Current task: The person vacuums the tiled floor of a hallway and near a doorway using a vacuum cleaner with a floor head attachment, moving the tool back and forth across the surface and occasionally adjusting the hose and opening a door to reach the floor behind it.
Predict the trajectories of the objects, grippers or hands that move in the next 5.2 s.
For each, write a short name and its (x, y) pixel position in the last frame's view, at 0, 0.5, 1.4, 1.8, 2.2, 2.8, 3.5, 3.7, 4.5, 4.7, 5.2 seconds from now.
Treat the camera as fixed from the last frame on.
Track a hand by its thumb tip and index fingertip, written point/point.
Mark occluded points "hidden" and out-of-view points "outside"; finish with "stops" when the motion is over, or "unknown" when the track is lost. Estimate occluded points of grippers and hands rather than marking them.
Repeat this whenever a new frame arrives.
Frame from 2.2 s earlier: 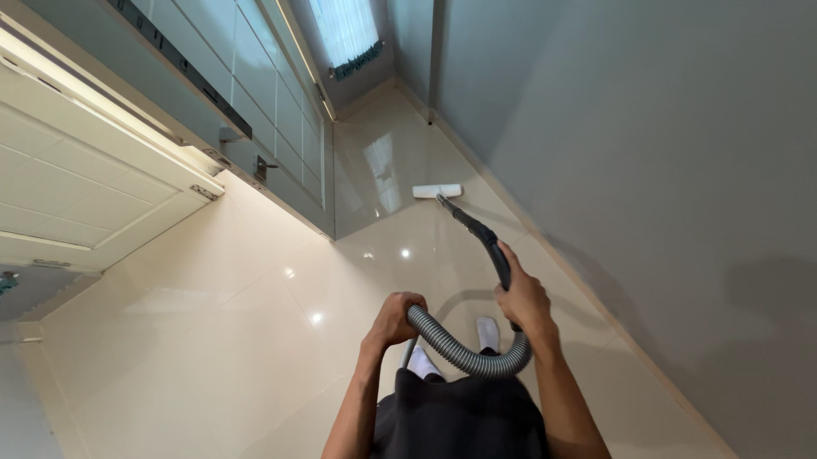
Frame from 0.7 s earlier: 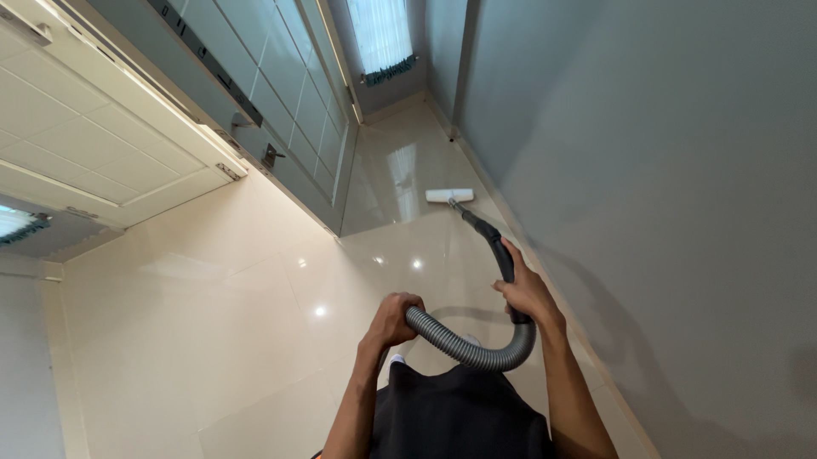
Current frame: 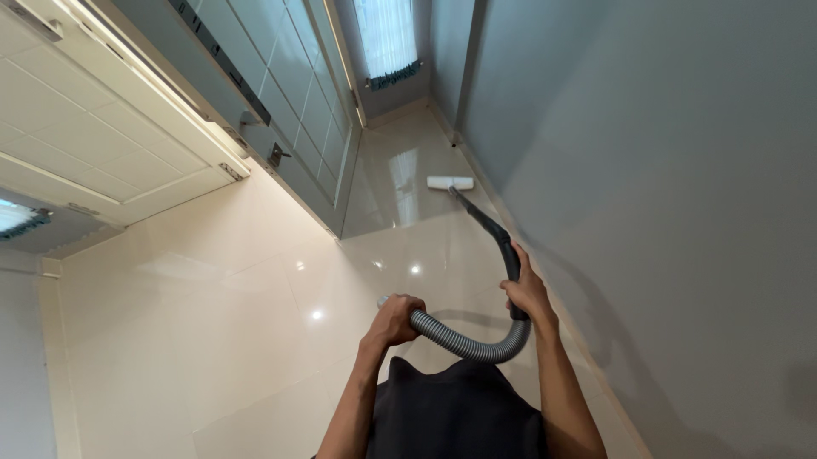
vacuum wand with black handle and white floor head: (486, 222) (495, 232) (490, 191) (472, 134) (474, 122) (452, 111) (472, 105) (492, 123) (561, 161) (576, 161) (586, 190)
grey ribbed vacuum hose: (431, 329) (444, 323) (453, 292) (467, 243) (472, 220) (446, 212) (457, 217) (466, 224) (542, 272) (551, 276) (555, 306)
orange canister vacuum cleaner: hidden hidden hidden hidden (372, 383) outside stops
left hand: (417, 326)/(420, 318) (433, 321)/(434, 312) (448, 296)/(448, 286) (463, 249)/(464, 240) (465, 227)/(468, 217) (444, 220)/(443, 212) (455, 225)/(454, 217) (463, 230)/(461, 221) (538, 279)/(538, 266) (547, 284)/(549, 272) (551, 311)/(555, 299)
right hand: (503, 287)/(517, 242) (525, 300)/(538, 251) (526, 250)/(512, 202) (516, 180)/(490, 144) (519, 166)/(494, 129) (491, 149)/(473, 110) (505, 150)/(498, 110) (531, 168)/(519, 123) (610, 204)/(593, 158) (618, 204)/(607, 159) (630, 234)/(617, 189)

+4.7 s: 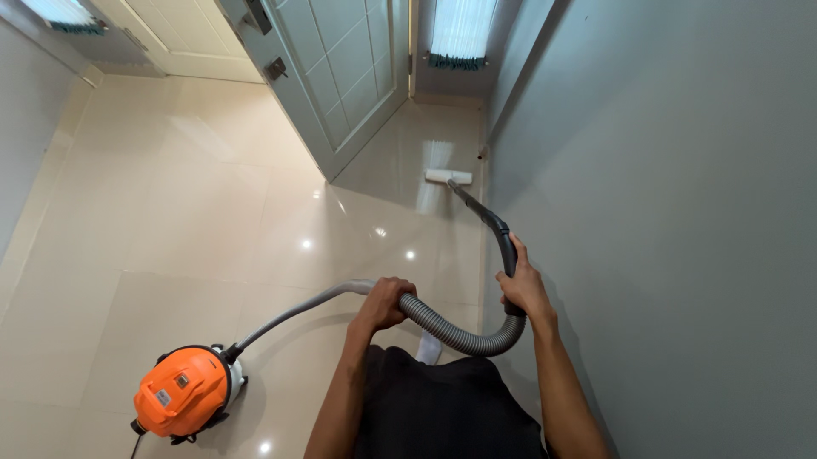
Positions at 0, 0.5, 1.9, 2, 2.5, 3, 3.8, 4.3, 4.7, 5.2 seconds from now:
vacuum wand with black handle and white floor head: (489, 218) (478, 247) (472, 362) (475, 366) (496, 380) (507, 377) (503, 286) (496, 225) (497, 242) (495, 217)
grey ribbed vacuum hose: (411, 306) (396, 332) (403, 442) (413, 449) outside outside (431, 384) (421, 328) (430, 329) (423, 317)
left hand: (404, 310)/(411, 301) (391, 334)/(399, 326) (397, 442)/(405, 436) (405, 451)/(413, 444) outside/(429, 458) outside/(434, 454) (425, 387)/(432, 379) (416, 331)/(420, 325) (427, 331)/(432, 323) (417, 320)/(422, 312)
right hand: (500, 276)/(517, 232) (490, 306)/(506, 262) (495, 445)/(504, 387) (497, 444)/(504, 387) outside/(529, 405) outside/(539, 404) (520, 355)/(529, 305) (508, 286)/(518, 241) (514, 312)/(524, 263) (510, 287)/(522, 240)

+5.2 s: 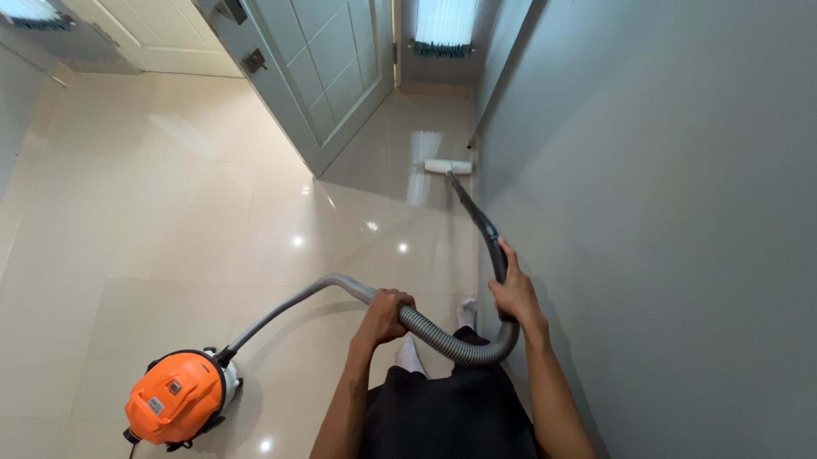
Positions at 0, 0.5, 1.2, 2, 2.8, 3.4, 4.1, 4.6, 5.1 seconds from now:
vacuum wand with black handle and white floor head: (479, 218) (466, 219) (438, 224) (406, 220) (399, 215) (411, 218) (430, 200) (423, 152) (423, 151)
grey ribbed vacuum hose: (411, 319) (405, 312) (383, 308) (349, 334) (358, 334) (373, 327) (385, 311) (382, 271) (376, 245)
left hand: (405, 322)/(410, 314) (398, 316)/(404, 308) (378, 312)/(383, 302) (349, 340)/(349, 331) (356, 341)/(355, 333) (370, 335)/(371, 323) (380, 314)/(385, 306) (378, 275)/(380, 265) (374, 249)/(375, 240)
right hand: (495, 286)/(506, 239) (479, 286)/(491, 239) (458, 284)/(459, 233) (428, 278)/(427, 228) (424, 268)/(420, 218) (436, 275)/(433, 224) (454, 253)/(454, 209) (445, 196)/(443, 153) (447, 201)/(449, 159)

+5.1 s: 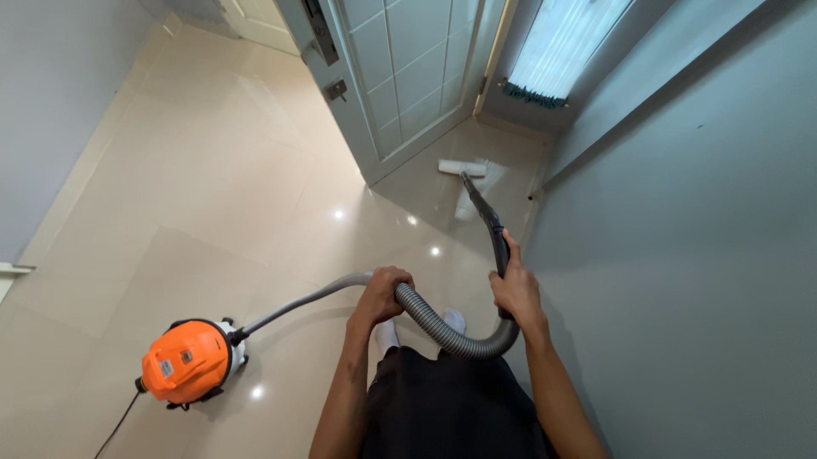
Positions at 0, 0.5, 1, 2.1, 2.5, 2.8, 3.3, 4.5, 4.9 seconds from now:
vacuum wand with black handle and white floor head: (488, 214) (479, 213) (454, 239) (401, 295) (362, 322) (357, 297) (314, 313) (345, 374) (385, 330)
grey ribbed vacuum hose: (407, 296) (378, 284) (357, 313) (309, 398) (278, 401) (261, 395) (213, 401) (252, 404) (298, 373)
left hand: (404, 299)/(408, 291) (376, 288)/(381, 281) (354, 315)/(359, 310) (302, 402)/(310, 391) (276, 399)/(280, 395) (258, 398)/(262, 392) (211, 401)/(215, 395) (250, 404)/(255, 402) (294, 370)/(302, 369)
right hand: (495, 277)/(513, 232) (478, 274)/(507, 231) (450, 305)/(480, 260) (399, 361)/(420, 313) (363, 394)/(382, 338) (348, 358)/(374, 312) (304, 374)/(332, 328) (331, 445)/(371, 407) (375, 398)/(401, 360)

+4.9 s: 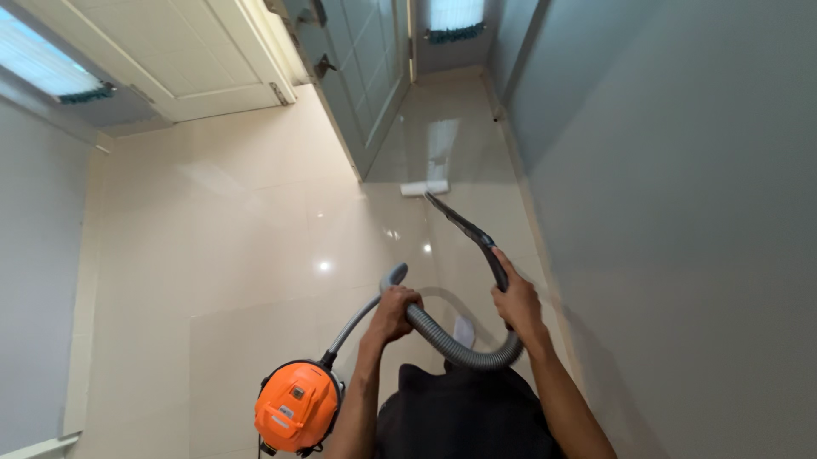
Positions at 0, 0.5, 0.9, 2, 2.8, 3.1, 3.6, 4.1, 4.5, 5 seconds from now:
vacuum wand with black handle and white floor head: (471, 231) (503, 183) (501, 153) (503, 32) outside outside outside (535, 1) (535, 20) (518, 42)
grey ribbed vacuum hose: (416, 316) (441, 267) (441, 230) (455, 87) (485, 28) (489, 34) (485, 56) (491, 61) (491, 94) (463, 132)
left hand: (411, 317)/(417, 311) (434, 269)/(441, 264) (435, 234)/(442, 225) (447, 88)/(452, 82) (479, 32)/(482, 23) (483, 36)/(487, 27) (481, 60)/(484, 52) (487, 66)/(490, 57) (490, 100)/(492, 90) (465, 135)/(464, 128)
right hand: (496, 289)/(498, 246) (524, 244)/(529, 197) (520, 215)/(522, 167) (514, 83)/(521, 44) (547, 31)/outside (545, 40)/(551, 2) (539, 45)/(541, 5) (552, 44)/(554, 5) (562, 70)/(560, 30) (541, 90)/(540, 52)

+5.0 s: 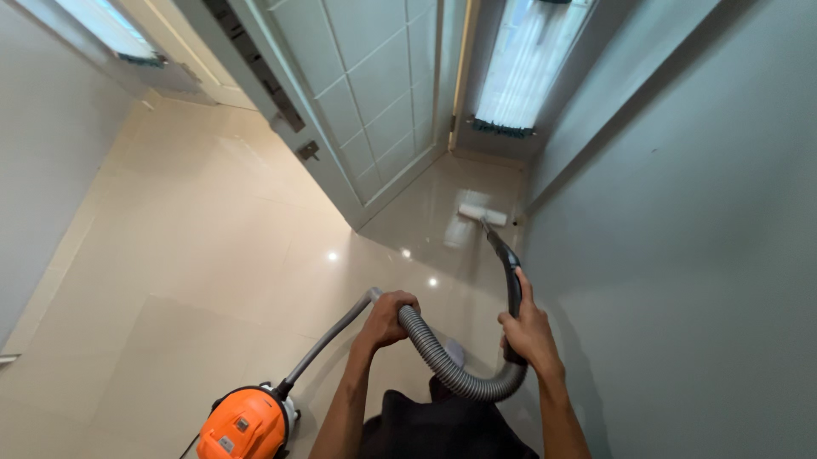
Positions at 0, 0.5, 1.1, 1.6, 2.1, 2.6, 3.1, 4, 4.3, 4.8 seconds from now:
vacuum wand with black handle and white floor head: (503, 251) (459, 273) (383, 327) (347, 353) (305, 351) (314, 343) (309, 323) (275, 272) (252, 261) (196, 222)
grey ribbed vacuum hose: (411, 320) (373, 370) (321, 421) (303, 447) (301, 456) (321, 436) (320, 429) (300, 383) (270, 359) (217, 324)
left hand: (412, 324)/(413, 317) (368, 373)/(372, 364) (318, 425)/(321, 417) (303, 452)/(303, 443) outside/(300, 455) (320, 445)/(320, 434) (320, 433)/(318, 425) (301, 389)/(293, 380) (271, 363)/(266, 354) (221, 323)/(215, 318)
right hand: (504, 319)/(523, 270) (469, 339)/(479, 286) (403, 400)/(403, 340) (372, 426)/(366, 362) (353, 409)/(329, 354) (371, 392)/(340, 343) (366, 358)/(333, 319) (331, 300)/(300, 266) (307, 285)/(277, 253) (244, 243)/(218, 213)

